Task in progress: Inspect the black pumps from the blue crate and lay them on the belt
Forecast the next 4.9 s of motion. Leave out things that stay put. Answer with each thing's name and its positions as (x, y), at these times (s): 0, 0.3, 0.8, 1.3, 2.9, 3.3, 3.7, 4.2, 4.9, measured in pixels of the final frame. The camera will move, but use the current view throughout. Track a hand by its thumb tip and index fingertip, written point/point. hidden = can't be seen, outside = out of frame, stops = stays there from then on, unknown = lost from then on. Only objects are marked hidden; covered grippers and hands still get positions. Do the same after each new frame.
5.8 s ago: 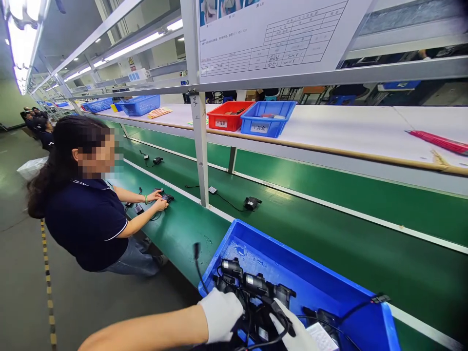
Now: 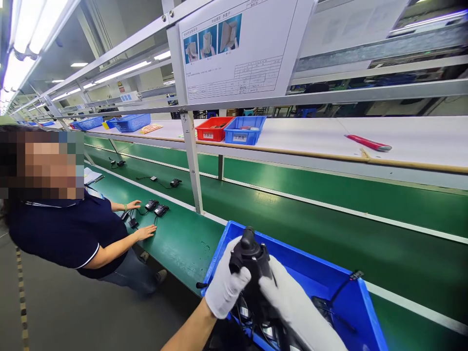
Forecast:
black pump with cable: (251, 261) (256, 278) (256, 282) (254, 287) (264, 293) (241, 283) (232, 277) (209, 260) (122, 218)
left hand: (251, 270)/(245, 241) (272, 307)/(242, 244) (282, 325)/(240, 246) (272, 307)/(230, 249) (272, 301)/(260, 257) (232, 335)/(222, 259) (215, 273)/(224, 262) (220, 263)/(202, 236) (108, 217)/(133, 218)
right hand: (252, 273)/(247, 254) (245, 285)/(241, 247) (242, 293)/(238, 250) (245, 305)/(239, 255) unknown

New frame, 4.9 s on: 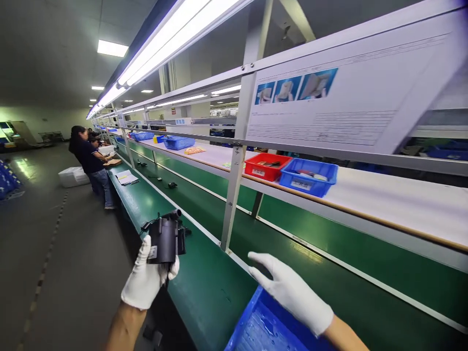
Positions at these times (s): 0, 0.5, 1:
yellow sheet of red stickers: (193, 150) (184, 150) (168, 168)
right hand: (249, 264)/(246, 253) (185, 154)/(188, 152) (183, 177)/(179, 179)

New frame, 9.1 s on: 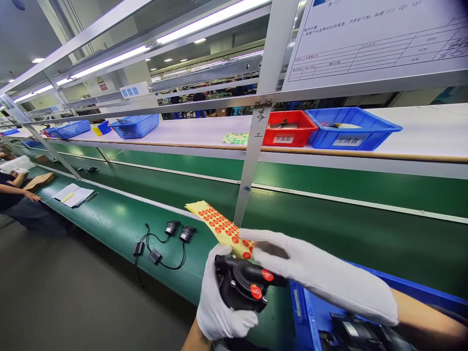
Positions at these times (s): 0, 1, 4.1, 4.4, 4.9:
black pump with cable: hidden (235, 284) (238, 252) (235, 252) (218, 235)
yellow sheet of red stickers: hidden (232, 250) hidden hidden (244, 241)
round red sticker: hidden (235, 275) (232, 230) (238, 239) hidden
round red sticker: hidden (245, 268) (239, 220) (239, 227) hidden

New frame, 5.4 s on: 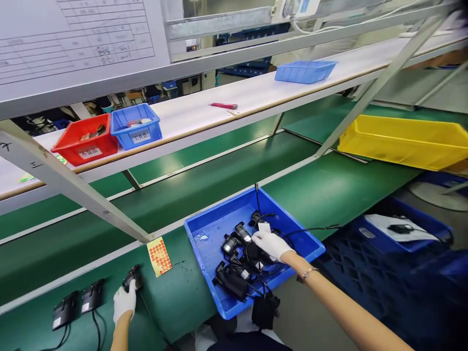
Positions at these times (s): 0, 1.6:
black pump with cable: (133, 280) (152, 302)
left hand: (133, 278)/(130, 283) (263, 269)/(293, 258)

